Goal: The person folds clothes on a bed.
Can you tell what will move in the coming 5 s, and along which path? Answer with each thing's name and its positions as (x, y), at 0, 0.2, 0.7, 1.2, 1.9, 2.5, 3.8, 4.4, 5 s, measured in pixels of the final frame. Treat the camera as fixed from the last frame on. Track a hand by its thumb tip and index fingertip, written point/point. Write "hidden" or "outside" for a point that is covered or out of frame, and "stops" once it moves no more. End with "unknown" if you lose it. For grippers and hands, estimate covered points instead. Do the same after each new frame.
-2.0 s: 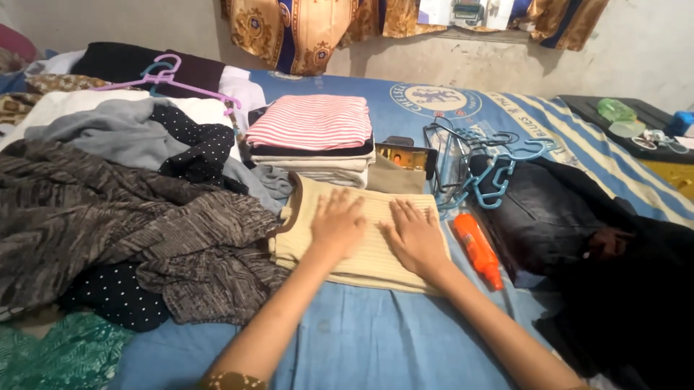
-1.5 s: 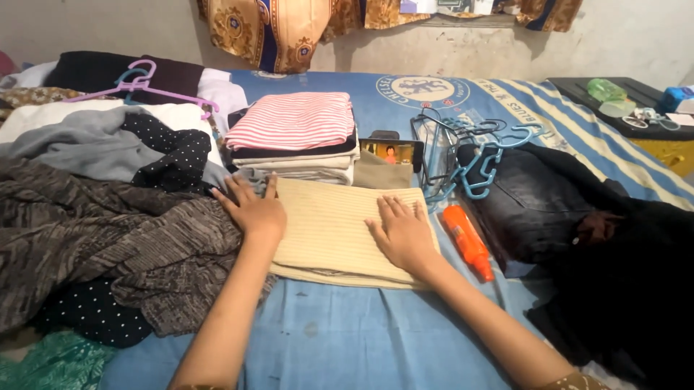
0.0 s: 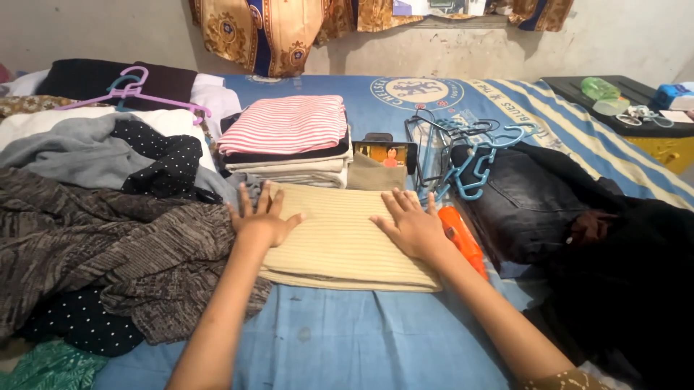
cream ribbed sweater: (338, 238) (338, 238) (338, 238) (339, 236) (341, 237) (352, 236) (413, 203) (484, 166) (595, 146)
left hand: (306, 212)/(281, 187) (280, 221)/(271, 192) (333, 231)/(334, 192) (288, 210)/(258, 222) (287, 226)/(276, 208) (327, 219)/(306, 138) (365, 278)/(362, 199) (431, 266)/(382, 165) (519, 120)/(502, 84)
right hand: (374, 219)/(387, 192) (389, 206)/(393, 197) (366, 219)/(363, 199) (376, 211)/(377, 193) (374, 216)/(369, 205) (369, 223)/(369, 189) (440, 162)/(457, 146) (508, 119)/(546, 121) (669, 85)/outside

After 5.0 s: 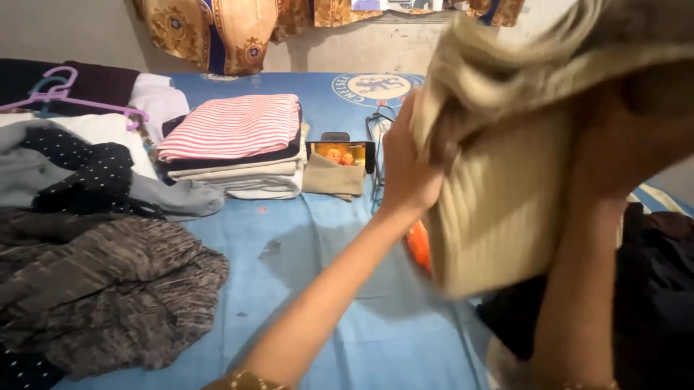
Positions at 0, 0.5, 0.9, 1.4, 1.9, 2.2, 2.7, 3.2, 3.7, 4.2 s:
cream ribbed sweater: (515, 152) (488, 190) (506, 163) (514, 171) (507, 175) (495, 180) (502, 185) stops
left hand: (463, 122)/(447, 87) (445, 177)/(412, 156) (473, 180)/(468, 144) (494, 204)/(480, 159) (482, 204)/(476, 175) (528, 236)/(522, 204) (510, 255)/(518, 219) (334, 235)/(346, 226) (255, 204)/(259, 194) (146, 182)/(129, 178)
right hand: (603, 85)/(657, 63) (510, 164)/(537, 134) (545, 128)/(537, 119) (544, 181)/(548, 163) (558, 224)/(538, 196) (537, 198)/(563, 161) (466, 188)/(462, 158) (332, 198)/(320, 188) (338, 238)/(326, 225) (340, 232)/(332, 219)

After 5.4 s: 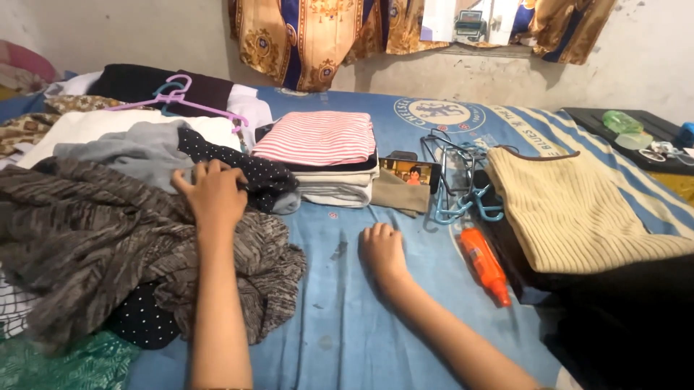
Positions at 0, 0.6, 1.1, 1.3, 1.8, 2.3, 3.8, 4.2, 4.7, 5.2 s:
black polka-dot garment: (247, 173) (263, 184) (263, 184) (263, 184) (298, 230) (341, 207) (424, 208) (352, 238) (353, 237) (364, 249)
brown marled knit garment: (141, 249) (141, 249) (141, 249) (141, 249) (159, 269) (217, 259) (254, 245) (242, 293) (249, 296) (235, 261)
grey-blue garment: (130, 155) (130, 155) (130, 155) (130, 155) (190, 177) (227, 168) (240, 151) (219, 192) (225, 188) (153, 140)
left hand: (249, 204)/(245, 181) (289, 216)/(295, 196) (219, 233)/(258, 203) (225, 232)/(274, 210) (260, 235)/(298, 215) (222, 209)/(231, 193) (127, 155)/(118, 140) (162, 220)/(157, 173) (215, 223)/(190, 175) (92, 170)/(50, 157)
right hand: (373, 243)/(378, 239) (370, 242)/(362, 223) (337, 257)/(310, 235) (338, 254)/(313, 232) (325, 268)/(315, 247) (389, 208)/(362, 192) (507, 161)/(500, 155) (366, 250)/(351, 210) (346, 258)/(340, 227) (349, 250)/(348, 218)

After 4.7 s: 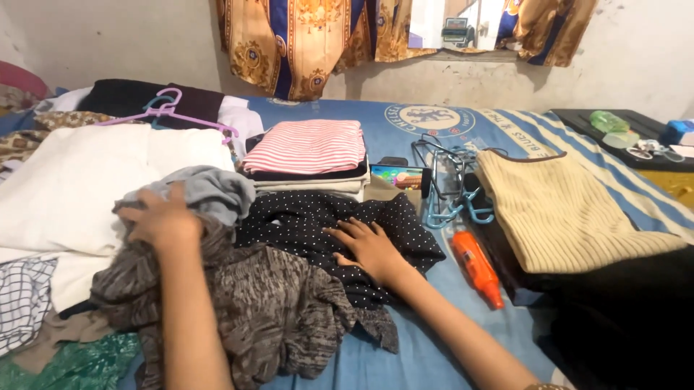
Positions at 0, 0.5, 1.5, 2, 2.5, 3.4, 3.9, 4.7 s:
black polka-dot garment: (331, 236) (340, 247) (340, 247) (340, 247) (340, 247) (372, 261) (390, 267) (372, 270)
brown marled knit garment: (239, 301) (222, 266) (247, 279) (209, 187) (198, 202) (183, 198) (164, 202) (164, 202)
grey-blue garment: (206, 193) (125, 146) (69, 214) stops
left hand: (201, 229)/(175, 182) (71, 178)/(27, 167) (251, 263)/(244, 219) (168, 142)/(105, 141) (275, 192)/(273, 196) (221, 202)/(211, 149) (268, 211)/(261, 207) (257, 227)/(259, 208)
right hand: (334, 259)/(327, 228) (336, 251)/(335, 220) (369, 230)/(369, 203) (368, 229)/(368, 206) (367, 231)/(368, 209) (419, 231)/(438, 225) (358, 278)/(388, 234) (405, 195)/(407, 200)

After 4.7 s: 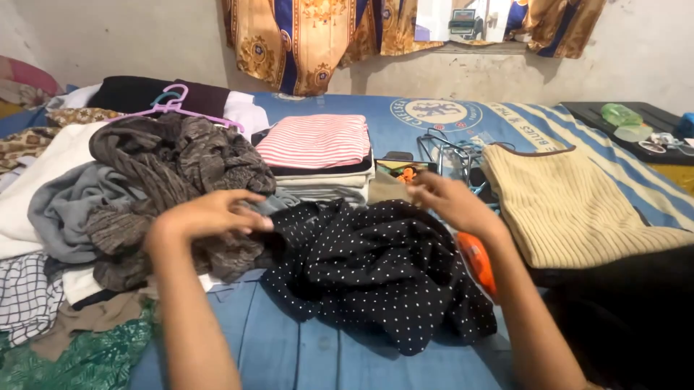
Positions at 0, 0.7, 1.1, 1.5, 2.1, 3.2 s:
black polka-dot garment: (374, 271) (348, 259) (351, 288) (348, 291) (357, 168) (355, 287)
left hand: (260, 224)/(263, 204) (144, 122)/(150, 111) (233, 187)/(220, 210) (295, 219)/(302, 187) (242, 156)/(250, 133) (325, 270)/(315, 265)
right hand: (411, 191)/(413, 196) (459, 220)/(445, 219) (437, 224)/(400, 201) (410, 287)/(382, 224) (486, 186)/(475, 143) (349, 241)/(360, 232)

